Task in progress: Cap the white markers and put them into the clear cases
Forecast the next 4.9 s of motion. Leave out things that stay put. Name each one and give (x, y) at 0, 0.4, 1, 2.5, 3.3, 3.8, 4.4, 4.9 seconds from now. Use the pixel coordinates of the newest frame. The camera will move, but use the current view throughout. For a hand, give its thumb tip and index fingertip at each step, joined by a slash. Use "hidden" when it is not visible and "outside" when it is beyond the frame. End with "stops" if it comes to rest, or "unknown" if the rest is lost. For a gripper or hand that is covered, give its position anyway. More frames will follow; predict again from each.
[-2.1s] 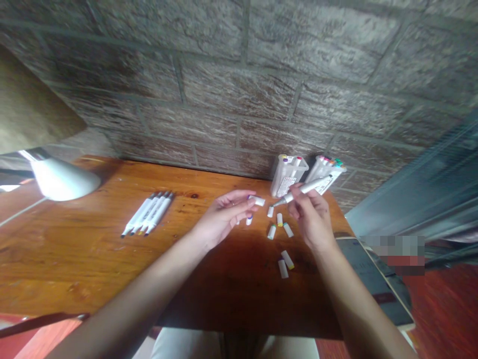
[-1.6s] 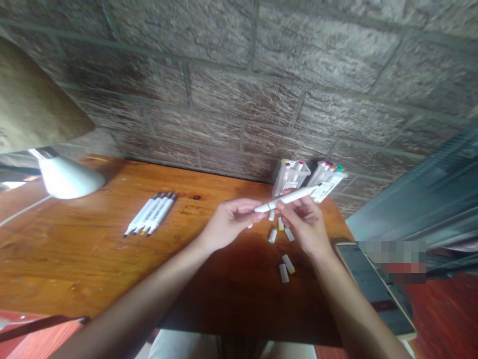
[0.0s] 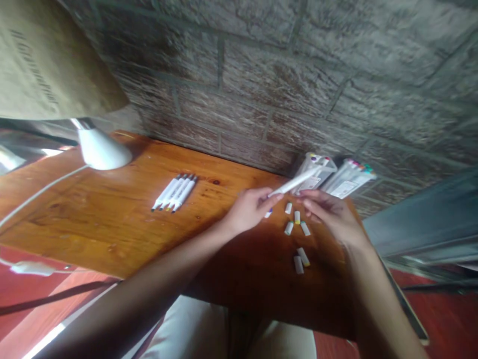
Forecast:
white marker with purple tips: (297, 182) (290, 168) (299, 185) (304, 191) (302, 186) (305, 202) (302, 203) (290, 200)
white cap with purple end: (274, 193) (268, 184) (272, 193) (274, 192) (272, 189) (277, 202) (278, 200) (266, 192)
white cap with purple end: (298, 265) (298, 265) hidden hidden (332, 195) (336, 201) (328, 206) (316, 208)
white cap with yellow end: (303, 257) (302, 252) hidden hidden (311, 220) stops
left hand: (284, 197)/(276, 209) (277, 189)/(264, 201) (278, 198)/(271, 203) (281, 200)/(279, 194) (277, 195)/(277, 189) (281, 208)/(279, 206) (278, 197)/(268, 210) (268, 188)/(264, 201)
right hand: (305, 206)/(301, 200) (300, 262)/(300, 253) (297, 265)/(299, 261) (341, 204)/(341, 204) (330, 192)/(321, 196) (331, 193)/(337, 212) (321, 194)/(330, 216) (319, 196)/(321, 218)

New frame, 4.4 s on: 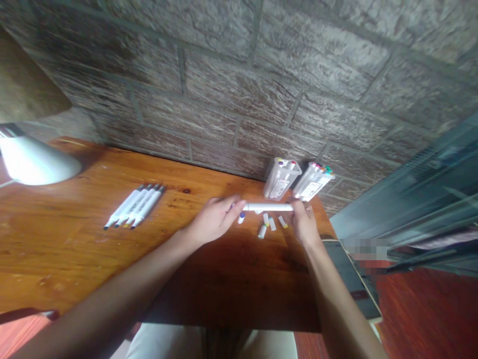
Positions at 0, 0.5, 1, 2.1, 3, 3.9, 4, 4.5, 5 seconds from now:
white marker with purple tips: (268, 207) (256, 205) (264, 191) (264, 198) (308, 153) (280, 178) stops
white cap with purple end: (243, 206) (231, 200) (237, 188) (247, 199) (329, 143) (286, 167) stops
white cap with purple end: (293, 207) (282, 211) (291, 193) (278, 196) (287, 163) hidden hidden hidden hidden
white marker with blue tips: (147, 207) (147, 207) (147, 207) (147, 207) (147, 207) (147, 207) (147, 207) (151, 198) (198, 202)
left hand: (243, 204)/(235, 218) (233, 195)/(230, 209) (240, 189)/(239, 186) (249, 208)/(249, 195) (235, 189)/(237, 186) (224, 189)/(225, 187) (210, 188)/(206, 183) (151, 199)/(142, 198) unknown
right hand: (286, 196)/(295, 217) (283, 199)/(286, 219) (292, 191)/(287, 190) (278, 199)/(278, 198) (318, 145)/(324, 143) (296, 195)/(296, 192) (288, 200)/(286, 197) (288, 199)/(283, 199) (282, 200)/(276, 197)

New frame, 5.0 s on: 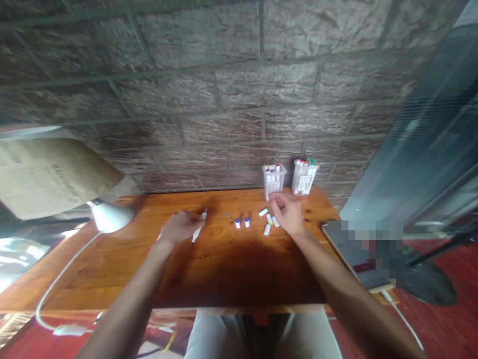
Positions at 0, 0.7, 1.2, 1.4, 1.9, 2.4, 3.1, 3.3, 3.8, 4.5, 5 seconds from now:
white marker with blue tips: (212, 216) (262, 208) (278, 196) (276, 205) (267, 212) (276, 207) (278, 200) (275, 202) (267, 206) (266, 207) (262, 213)
white cap with blue end: (238, 223) (238, 223) (235, 208) (239, 210) (240, 212) (238, 210) (239, 212) (240, 211) (244, 209) (252, 222) (257, 231)
right hand: (272, 198)/(268, 197) (265, 205)/(259, 197) (262, 203)/(262, 201) (258, 208)/(257, 207) (251, 216)/(248, 210) (260, 209)/(258, 210) (263, 203)/(263, 203) (262, 204)/(263, 202) (257, 205)/(254, 209) (263, 199)/(260, 210) (257, 202)/(259, 215)

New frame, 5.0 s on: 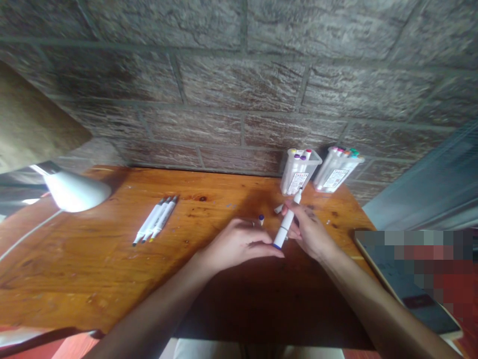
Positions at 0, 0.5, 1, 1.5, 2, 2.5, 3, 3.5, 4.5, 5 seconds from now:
white marker with blue tips: (289, 215) (301, 202) (263, 170) (267, 189) (268, 190) (276, 208) (285, 210) (276, 211) (265, 221) (261, 210)
white cap with blue end: (279, 239) (272, 215) (243, 185) (242, 195) (242, 195) (244, 208) (258, 209) (247, 211) (240, 208) (236, 207)
white cap with blue end: (261, 219) (262, 219) (263, 219) (308, 182) (307, 184) (307, 207) (312, 209) (306, 211) (293, 222) (286, 213)
left hand: (281, 260)/(277, 252) (271, 228)/(273, 221) (243, 191)/(242, 186) (245, 201)/(243, 194) (246, 202)/(243, 193) (247, 203)/(242, 219) (255, 214)/(256, 208) (256, 219)/(258, 205) unknown
right hand: (286, 199)/(283, 216) (297, 194)/(285, 205) (262, 224)/(254, 215) (317, 182)/(309, 180) (315, 184)/(309, 181) (308, 192)/(312, 218) (315, 186)/(311, 220) (307, 188)/(303, 221) (291, 205)/(283, 222) (286, 200)/(293, 223)

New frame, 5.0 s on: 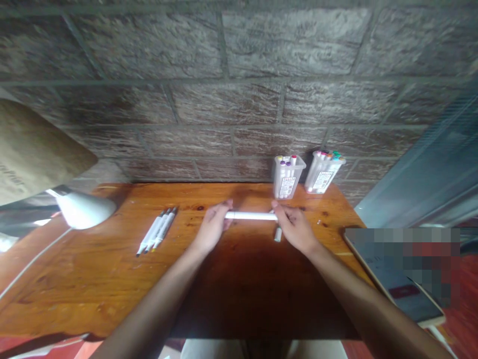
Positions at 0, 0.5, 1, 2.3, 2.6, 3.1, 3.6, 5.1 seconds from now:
white marker with blue tips: (251, 215) (257, 203) (257, 207) (249, 211) (264, 224) (320, 134) (294, 166) (290, 178)
white cap with blue end: (228, 214) (232, 203) (235, 205) (228, 202) (251, 202) (338, 113) (301, 154) (293, 165)
white cap with blue end: (274, 216) (280, 202) (279, 208) (266, 221) (274, 245) (302, 153) hidden hidden
left hand: (234, 202)/(227, 218) (237, 203)/(235, 200) (238, 204)/(239, 200) (233, 203)/(231, 208) (245, 211)/(247, 213) (247, 211)/(247, 226) (245, 210)/(246, 226) (174, 221)/(165, 220)
right hand: (273, 205)/(281, 226) (275, 211)/(274, 199) (273, 217)/(273, 207) (264, 225)/(263, 221) (263, 232)/(264, 235) (314, 136)/(320, 135) (295, 161)/(295, 150) (290, 197)/(292, 212)

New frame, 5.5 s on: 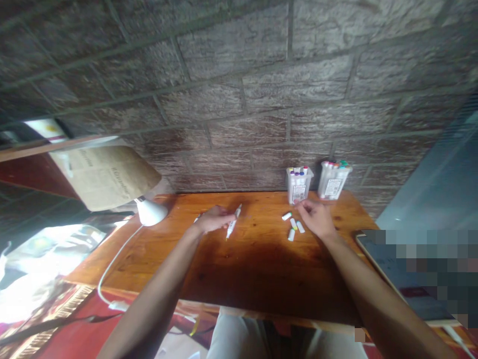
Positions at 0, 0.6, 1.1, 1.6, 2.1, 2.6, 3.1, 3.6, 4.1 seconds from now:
white marker with yellow tips: (221, 222) (255, 209) (257, 208) (262, 212) (270, 218) (273, 218) (268, 208) (297, 199) (299, 203)
white cap with yellow end: (294, 223) (294, 223) (294, 223) (290, 220) (275, 214) (277, 214) (268, 209) (260, 205) (267, 212)
right hand: (297, 202)/(297, 213) (291, 207)/(291, 213) (292, 219)/(291, 219) (291, 221)/(288, 219) (274, 214)/(280, 211) (274, 213)/(275, 212) (269, 223)/(279, 222) (300, 197)/(291, 192) (294, 202)/(297, 201)

